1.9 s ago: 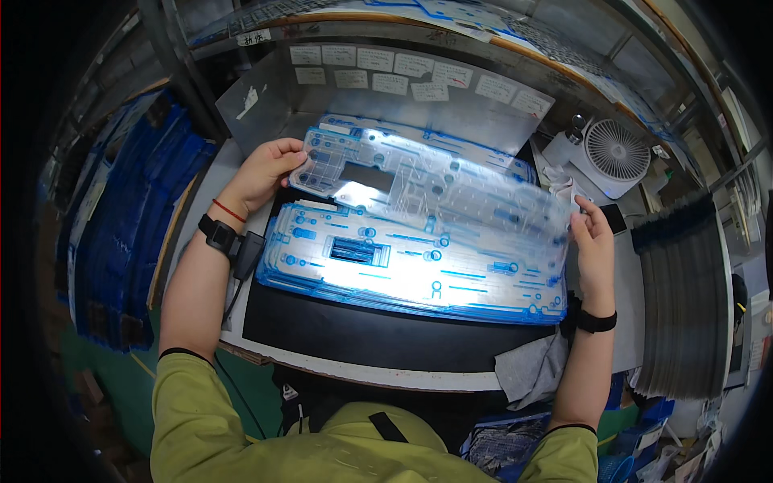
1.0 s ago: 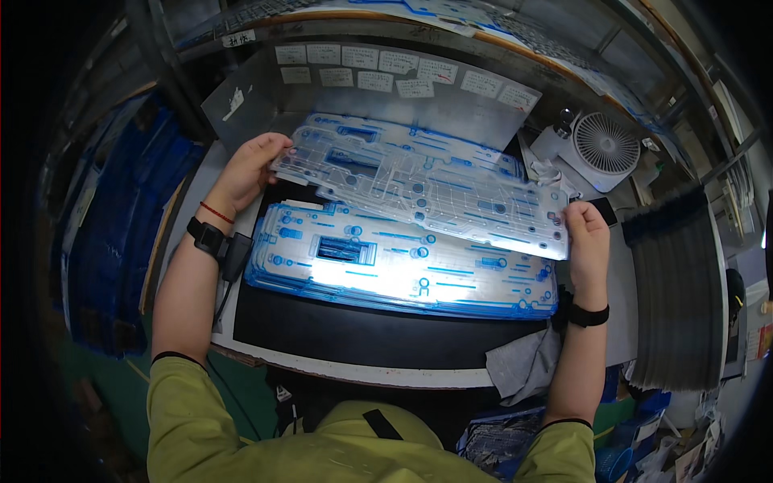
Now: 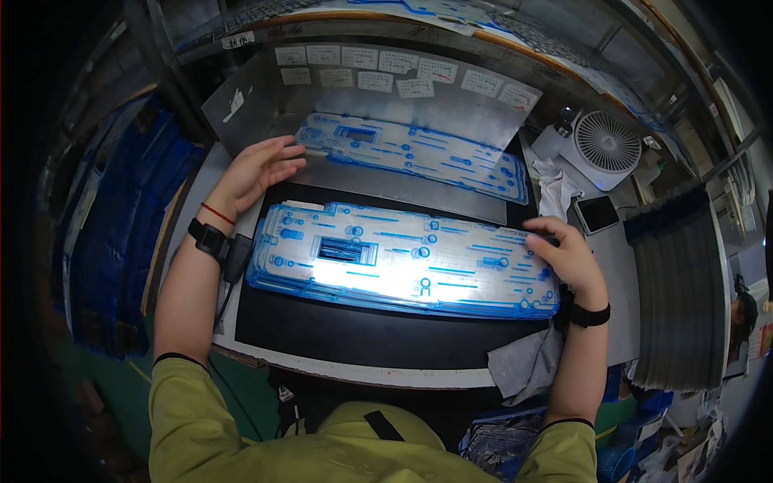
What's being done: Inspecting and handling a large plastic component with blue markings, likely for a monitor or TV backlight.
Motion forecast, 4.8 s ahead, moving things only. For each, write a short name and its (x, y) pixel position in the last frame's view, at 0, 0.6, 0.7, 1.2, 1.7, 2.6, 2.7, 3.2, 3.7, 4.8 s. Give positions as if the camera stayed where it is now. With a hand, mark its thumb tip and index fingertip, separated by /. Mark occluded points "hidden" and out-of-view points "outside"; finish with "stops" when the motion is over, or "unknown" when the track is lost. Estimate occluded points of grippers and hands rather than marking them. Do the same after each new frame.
clear plastic sheet with blue markings: (412, 256) (423, 198) (423, 198) (426, 181) (424, 188) (414, 147) stops
clear plastic sheet with blue markings: hidden (409, 259) (409, 259) (409, 259) (409, 259) (412, 254) (413, 253) (419, 223) (423, 208) (419, 183)
left hand: (279, 139)/(292, 138) (295, 160)/(303, 160) (293, 156)/(300, 156) (285, 144)/(292, 148) (289, 145)/(299, 143) (282, 142)/(296, 142) (286, 143)/(302, 145) (298, 167)/(310, 156) (298, 168)/(308, 168) (288, 146)/(299, 144)
right hand: (532, 238)/(531, 225) (548, 220)/(548, 210) (556, 213)/(555, 204) (571, 206)/(561, 212) (563, 212)/(568, 190) (527, 254)/(527, 236) (530, 246)/(532, 229) (540, 233)/(540, 218) (546, 225)/(547, 212) (559, 210)/(551, 210)

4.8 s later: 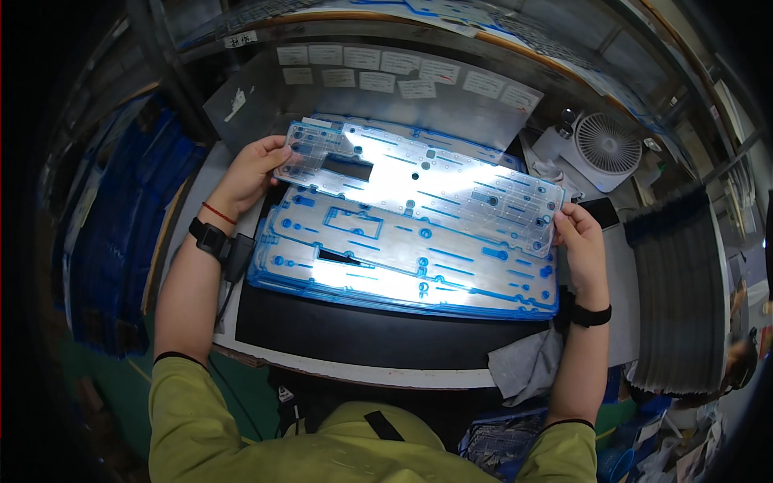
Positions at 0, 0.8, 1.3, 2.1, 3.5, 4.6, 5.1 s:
clear plastic sheet with blue markings: (419, 184) (424, 186) (416, 172) (417, 143) stops
clear plastic sheet with blue markings: (414, 244) (414, 244) (414, 244) (422, 234) (427, 177) (424, 196) (425, 198)
right hand: (559, 210)/(551, 210) (553, 224)/(562, 189) (555, 217)/(564, 189) (545, 228)/(545, 211) (566, 209)/(559, 211) (557, 216)/(561, 191) (562, 213)/(560, 197)

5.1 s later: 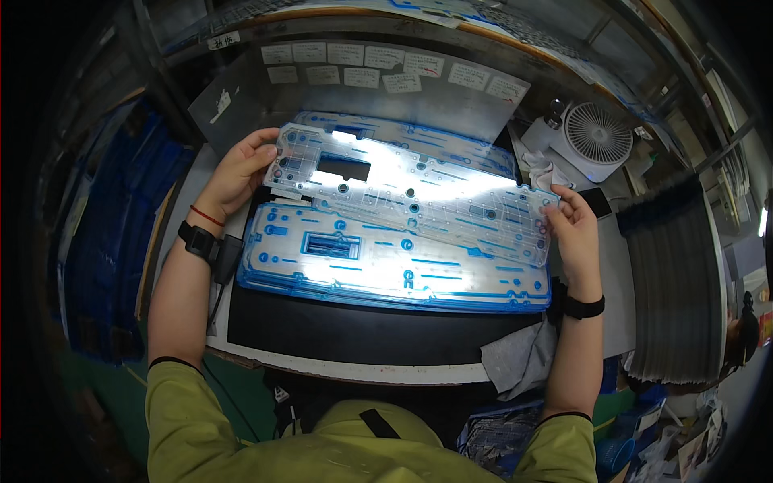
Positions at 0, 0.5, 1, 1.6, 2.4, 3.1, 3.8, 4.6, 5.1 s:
clear plastic sheet with blue markings: (413, 193) (411, 192) (413, 192) (409, 188) (404, 166) (401, 144) hidden hidden hidden
clear plastic sheet with blue markings: (400, 254) (400, 254) (400, 254) (400, 254) (400, 254) (410, 214) (414, 172) stops
left hand: (274, 147)/(286, 134) (273, 143)/(286, 131) (273, 145)/(295, 144) (278, 148)/(292, 143) (268, 142)/(281, 137) (275, 144)/(294, 151) (278, 149)/(292, 145) stops
right hand: (552, 204)/(551, 188) (550, 203)/(549, 186) (547, 208)/(550, 188) (557, 201)/(553, 186) (555, 200)/(553, 185) (538, 216)/(537, 204) (556, 200)/(549, 205) stops

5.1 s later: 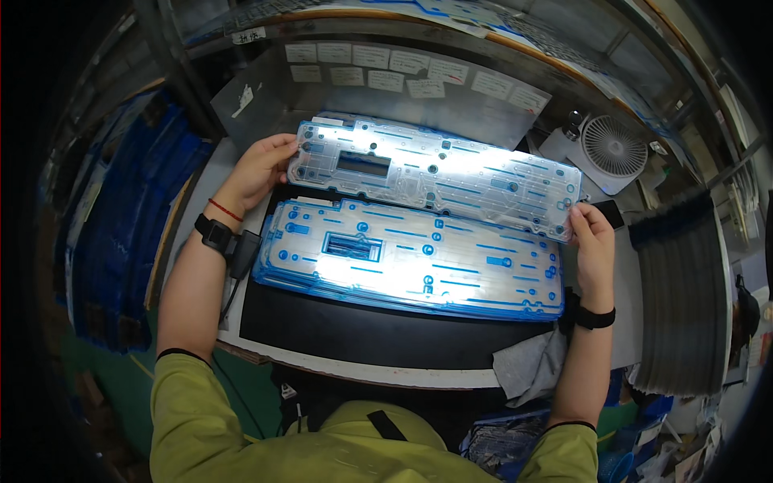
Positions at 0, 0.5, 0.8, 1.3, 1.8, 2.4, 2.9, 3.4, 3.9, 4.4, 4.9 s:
clear plastic sheet with blue markings: (435, 175) (438, 174) (440, 175) (439, 188) (425, 162) (426, 148) (426, 148) (426, 148) (426, 148) (426, 148) hidden
clear plastic sheet with blue markings: (417, 255) (417, 255) (417, 255) (417, 255) (417, 255) (427, 228) (428, 217) (427, 203) (432, 183) stops
left hand: (296, 143)/(309, 145) (295, 142)/(308, 144) (291, 141)/(303, 144) (295, 138)/(308, 135) (289, 140)/(301, 134) (301, 155)/(317, 149) (301, 154)/(311, 152) (301, 152)/(311, 154) (296, 143)/(306, 149) (280, 130)/(294, 134) (299, 145)/(308, 146)
right hand: (574, 211)/(567, 211) (572, 211)/(565, 209) (573, 209)/(565, 209) (569, 213)/(573, 192) (562, 216)/(565, 194) (550, 231)/(548, 222) (551, 227)/(551, 215) (565, 212)/(561, 204) (574, 209)/(566, 213) (589, 207)/(578, 204) (566, 219)/(572, 190)

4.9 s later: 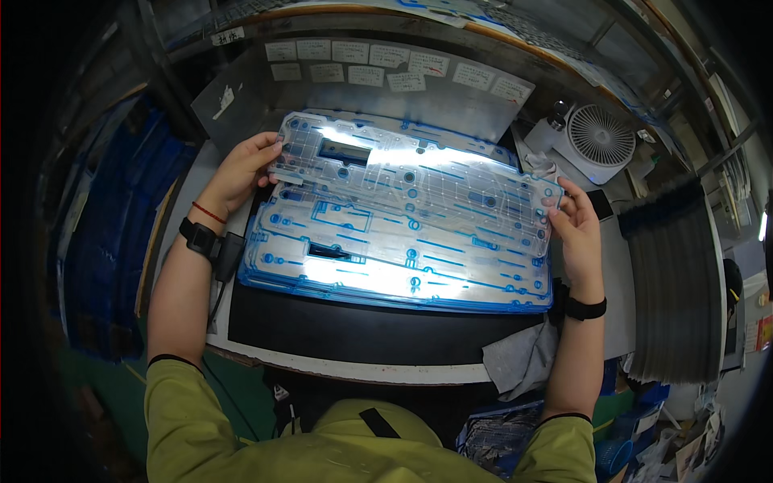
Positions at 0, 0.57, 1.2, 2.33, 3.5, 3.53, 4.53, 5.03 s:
clear plastic sheet with blue markings: (413, 180) (405, 163) (405, 138) stops
clear plastic sheet with blue markings: (406, 240) (406, 240) (408, 215) (411, 207) (410, 179) (410, 179) (415, 178) (418, 176)
left hand: (280, 144)/(289, 145) (271, 139)/(283, 138) (280, 147)/(295, 143) (285, 165)/(295, 163) (275, 142)/(289, 139) stops
right hand: (552, 209)/(557, 180) (553, 205)/(558, 180) (536, 222)/(534, 210) (542, 212)/(542, 201) (559, 201)/(549, 199) (559, 201)/(549, 199) (564, 200)/(554, 201) (566, 198)/(556, 204)

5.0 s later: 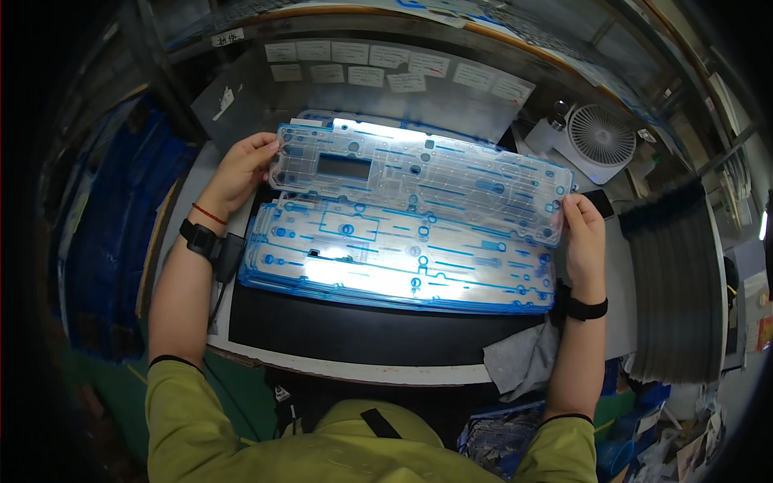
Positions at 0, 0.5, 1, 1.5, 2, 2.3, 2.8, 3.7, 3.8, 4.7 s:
clear plastic sheet with blue markings: (419, 176) (421, 179) (419, 192) (406, 178) (397, 140) (397, 140) (397, 140) hidden hidden hidden
clear plastic sheet with blue markings: (412, 240) (412, 240) (412, 240) (412, 240) (410, 234) (417, 195) (417, 190) (419, 175) stops
left hand: (277, 140)/(286, 144) (277, 142)/(286, 145) (267, 136)/(277, 141) (278, 143)/(288, 143) (262, 135)/(277, 134) (284, 161)/(299, 163) (282, 154)/(294, 152) (278, 145)/(288, 146) (278, 146)/(288, 146) (277, 146)/(289, 137)
right hand: (568, 198)/(557, 204) (567, 197)/(556, 202) (567, 201)/(561, 191) (554, 207)/(558, 181) (533, 226)/(530, 216) (545, 213)/(544, 202) (559, 200)/(550, 195) (570, 196)/(558, 200) (571, 195)/(558, 199) (553, 208)/(563, 174)

